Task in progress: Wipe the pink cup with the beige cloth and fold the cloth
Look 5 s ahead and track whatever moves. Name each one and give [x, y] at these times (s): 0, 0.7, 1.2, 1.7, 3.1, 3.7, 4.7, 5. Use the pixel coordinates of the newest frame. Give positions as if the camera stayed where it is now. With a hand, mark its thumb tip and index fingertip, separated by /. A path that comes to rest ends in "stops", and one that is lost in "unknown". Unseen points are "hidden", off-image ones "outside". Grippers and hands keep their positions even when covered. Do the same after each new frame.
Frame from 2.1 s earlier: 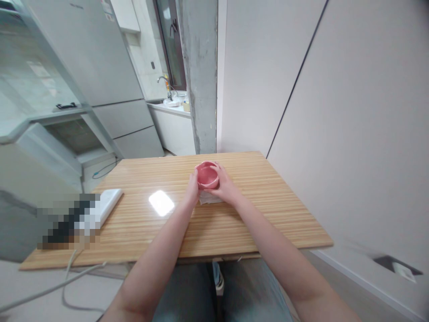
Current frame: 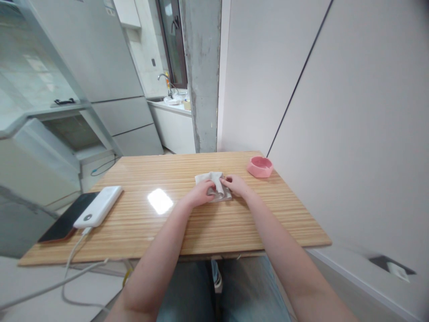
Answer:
beige cloth: [214, 186] [207, 183] [208, 184] [207, 179] [210, 182] [209, 180] [273, 197] [280, 197]
left hand: [216, 197]/[218, 192] [189, 167]/[188, 168] [180, 179]/[177, 178] [179, 177]/[177, 176] [199, 174]/[197, 165] [221, 190]/[225, 181] [213, 184]/[214, 187] [208, 181]/[207, 183]
right hand: [219, 181]/[226, 186] [224, 188]/[227, 187] [232, 177]/[236, 166] [234, 177]/[235, 167] [218, 188]/[217, 180] [227, 182]/[222, 170] [267, 191]/[268, 186] [216, 176]/[209, 167]

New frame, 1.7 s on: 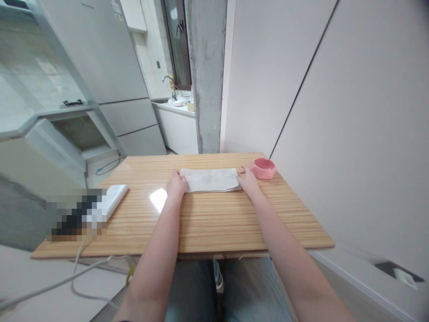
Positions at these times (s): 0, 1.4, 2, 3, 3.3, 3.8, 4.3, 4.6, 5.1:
pink cup: [263, 168] [263, 168] [263, 168] [263, 168] [263, 168] [263, 168] [262, 167] [259, 164] [202, 171]
beige cloth: [210, 180] [213, 182] [212, 180] [275, 198] [283, 198] stops
left hand: [183, 177]/[180, 176] [203, 174]/[201, 166] [224, 190]/[228, 181] [217, 184]/[217, 188] [211, 181]/[210, 184] [212, 182]/[215, 177] [213, 183]/[213, 187] [212, 183]/[213, 185] [202, 182]/[200, 179]
right hand: [236, 178]/[238, 168] [221, 188]/[220, 180] [230, 182]/[225, 171] [270, 193]/[270, 188] [219, 176]/[212, 168] [210, 178]/[206, 179] [251, 167]/[253, 162] [249, 168]/[249, 168] [209, 183]/[207, 174]

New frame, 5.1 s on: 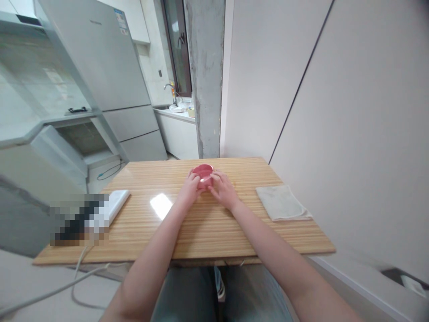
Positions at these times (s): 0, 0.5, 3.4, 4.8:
pink cup: [202, 176] [146, 181] [145, 180] [179, 171]
left hand: [203, 187]/[201, 184] [153, 187]/[148, 184] [221, 184]/[226, 183] [187, 177]/[184, 176]
right hand: [209, 188]/[207, 179] [210, 187]/[208, 180] [219, 180]/[216, 178] [224, 173]/[221, 174]

